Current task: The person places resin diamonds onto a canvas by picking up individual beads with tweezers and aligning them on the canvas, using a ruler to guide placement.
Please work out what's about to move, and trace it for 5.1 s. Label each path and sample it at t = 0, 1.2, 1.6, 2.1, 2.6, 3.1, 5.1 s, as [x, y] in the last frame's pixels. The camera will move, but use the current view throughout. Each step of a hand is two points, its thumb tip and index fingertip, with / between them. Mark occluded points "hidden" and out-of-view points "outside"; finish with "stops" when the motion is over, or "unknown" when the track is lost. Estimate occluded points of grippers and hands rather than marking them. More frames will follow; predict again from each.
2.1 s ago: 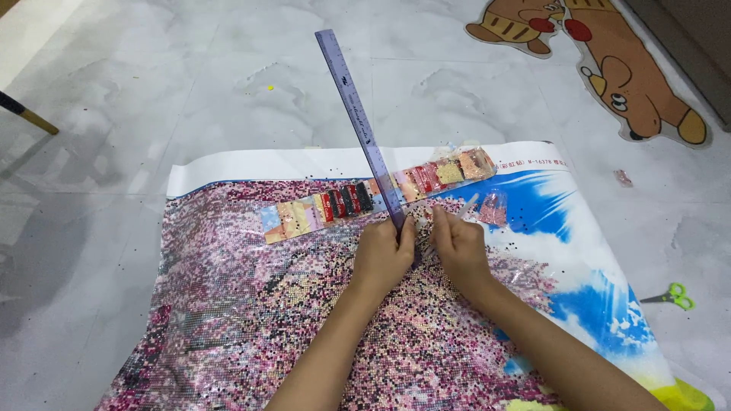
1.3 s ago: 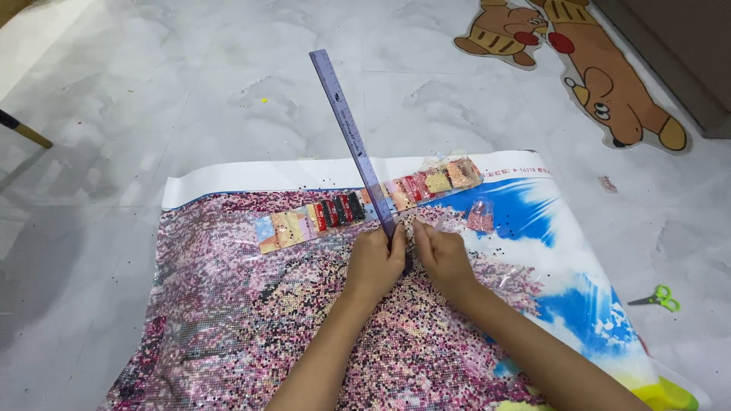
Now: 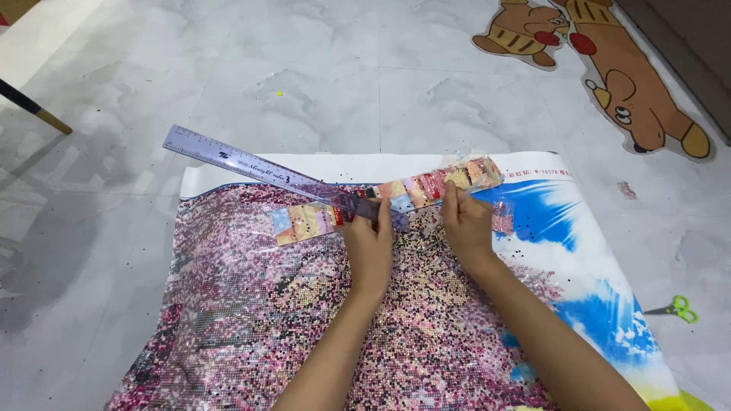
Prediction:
translucent purple ruler: [286, 178] [386, 153] [386, 157] [386, 157] [314, 185] [314, 182] [422, 300]
thin white bead-picking tool: hidden [461, 227] [472, 224] [460, 229] [484, 282] [483, 280] [481, 329]
left hand: [388, 207]/[395, 214] [433, 234]/[425, 254] [434, 232]/[426, 255] [433, 233]/[426, 255] [376, 204]/[393, 217] [379, 205]/[396, 219] outside
right hand: [446, 188]/[442, 217] [436, 228]/[438, 249] [449, 220]/[443, 253] [440, 225]/[439, 251] [460, 254]/[441, 248] [455, 255]/[440, 249] [443, 307]/[439, 294]

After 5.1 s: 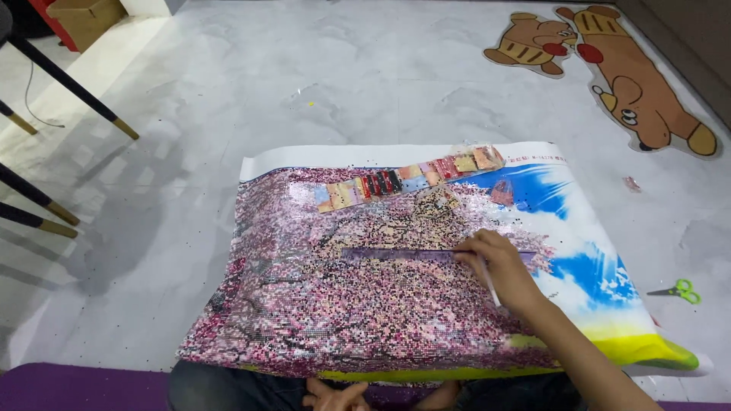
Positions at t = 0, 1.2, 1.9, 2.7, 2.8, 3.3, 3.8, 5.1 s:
translucent purple ruler: [439, 256] [437, 254] [439, 269] [442, 291] [445, 306] [448, 321] [447, 304] [444, 262]
thin white bead-picking tool: [488, 277] [480, 287] [477, 312] [485, 338] [488, 354] [490, 372] [483, 336] [469, 299]
left hand: [357, 393]/[343, 380] [418, 280]/[401, 249] [409, 294]/[404, 270] [418, 326]/[404, 291] [420, 339]/[407, 303] [448, 369]/[438, 321] [461, 370]/[446, 321] [430, 287]/[411, 255]
right hand: [457, 260]/[453, 251] [458, 272]/[453, 250] [457, 288]/[451, 272] [463, 321]/[456, 293] [468, 327]/[459, 304] [469, 341]/[466, 325] [461, 314]/[461, 295] [445, 283]/[449, 256]

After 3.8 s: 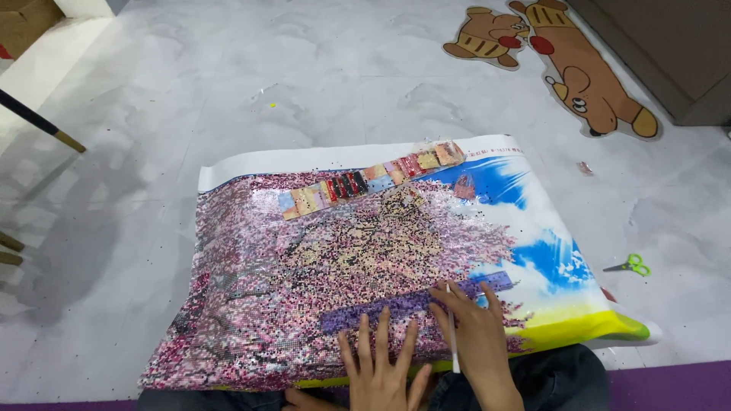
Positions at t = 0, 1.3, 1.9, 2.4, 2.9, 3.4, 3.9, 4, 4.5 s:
translucent purple ruler: [416, 301] [410, 260] [409, 239] [408, 232] [407, 221] [406, 216] [410, 212] [396, 185] [346, 104]
thin white bead-picking tool: [452, 329] [436, 295] [432, 272] [431, 261] [430, 251] [436, 242] [440, 240] [448, 230] hidden
left hand: [432, 365]/[414, 319] [397, 287]/[378, 256] [394, 264]/[376, 237] [392, 254]/[376, 229] [391, 245]/[378, 226] [370, 236]/[371, 214] [363, 212]/[359, 200] [353, 203]/[322, 181] [373, 177]/[392, 186]
right hand: [431, 310]/[429, 291] [413, 281]/[415, 254] [410, 258]/[414, 237] [412, 246]/[413, 228] [412, 233]/[412, 220] [421, 227]/[419, 213] [433, 215]/[429, 210] [440, 201]/[437, 197] [444, 131]/[416, 145]

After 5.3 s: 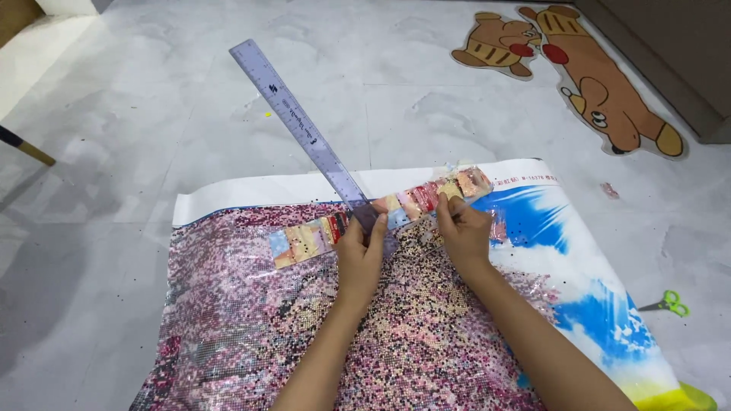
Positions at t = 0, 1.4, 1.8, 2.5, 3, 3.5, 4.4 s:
translucent purple ruler: [324, 158] [324, 164] [348, 169] [427, 193] [430, 196] [431, 200] [340, 186]
thin white bead-picking tool: hidden hidden hidden [510, 294] [481, 320] [488, 314] [485, 291]
left hand: [385, 220]/[389, 216] [388, 220]/[389, 217] [420, 235]/[417, 233] [457, 279]/[451, 272] [458, 285]/[452, 283] [455, 288]/[451, 283] [417, 243]/[417, 243]
right hand: [439, 200]/[446, 229] [449, 195]/[447, 225] [514, 210]/[509, 236] [474, 283]/[478, 318] [458, 307]/[468, 323] [457, 299]/[467, 323] [460, 270]/[452, 242]

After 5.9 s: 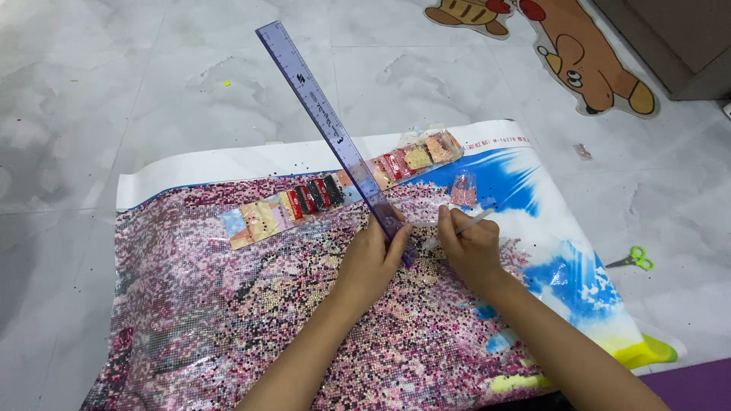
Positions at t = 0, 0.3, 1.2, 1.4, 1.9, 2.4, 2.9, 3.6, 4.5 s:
translucent purple ruler: [345, 148] [346, 148] [383, 165] [384, 167] [385, 170] [385, 170] [369, 168] [360, 166] [363, 165]
thin white bead-picking tool: [459, 228] [457, 229] [468, 252] [456, 268] [463, 258] [461, 259] [488, 218] [461, 217] [458, 220]
left hand: [410, 232]/[404, 225] [411, 232]/[404, 226] [421, 261]/[422, 255] [421, 263]/[420, 258] [420, 262]/[419, 257] [421, 262]/[420, 257] [417, 253]/[417, 247] [413, 245]/[413, 239] [413, 246]/[413, 241]
right hand: [441, 208]/[447, 244] [436, 209]/[445, 245] [442, 238]/[442, 273] [429, 252]/[439, 282] [438, 245]/[439, 277] [434, 248]/[433, 276] [469, 197]/[456, 234] [433, 204]/[436, 238] [429, 207]/[432, 237]

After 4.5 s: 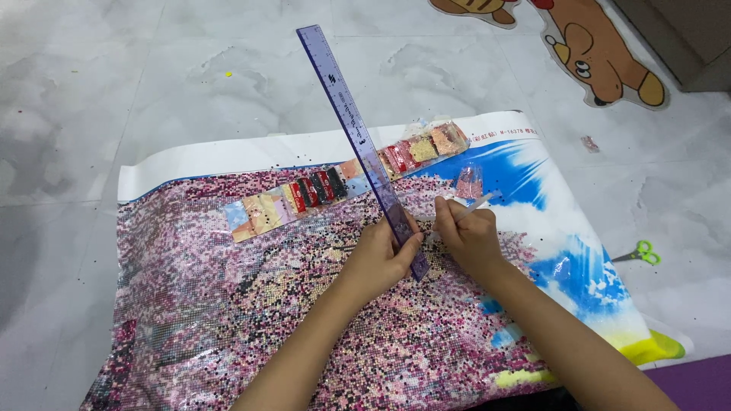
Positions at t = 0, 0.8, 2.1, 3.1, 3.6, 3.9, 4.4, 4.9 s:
translucent purple ruler: [368, 156] [370, 155] [375, 154] [395, 164] [395, 163] [396, 164] [338, 177] [326, 171]
thin white bead-picking tool: [465, 213] [480, 231] [490, 227] [451, 276] [458, 262] [470, 251] [496, 230] [467, 208]
left hand: [419, 239]/[418, 234] [420, 239]/[420, 235] [422, 242]/[423, 237] [423, 256]/[425, 251] [424, 255]/[425, 249] [422, 257]/[423, 248] [394, 211]/[394, 209] [390, 206]/[390, 202]
right hand: [435, 200]/[438, 230] [481, 196]/[473, 226] [461, 212]/[449, 253] [422, 260]/[434, 285] [432, 254]/[432, 279] [439, 247]/[436, 275] [482, 209]/[461, 246] [441, 191]/[440, 225]

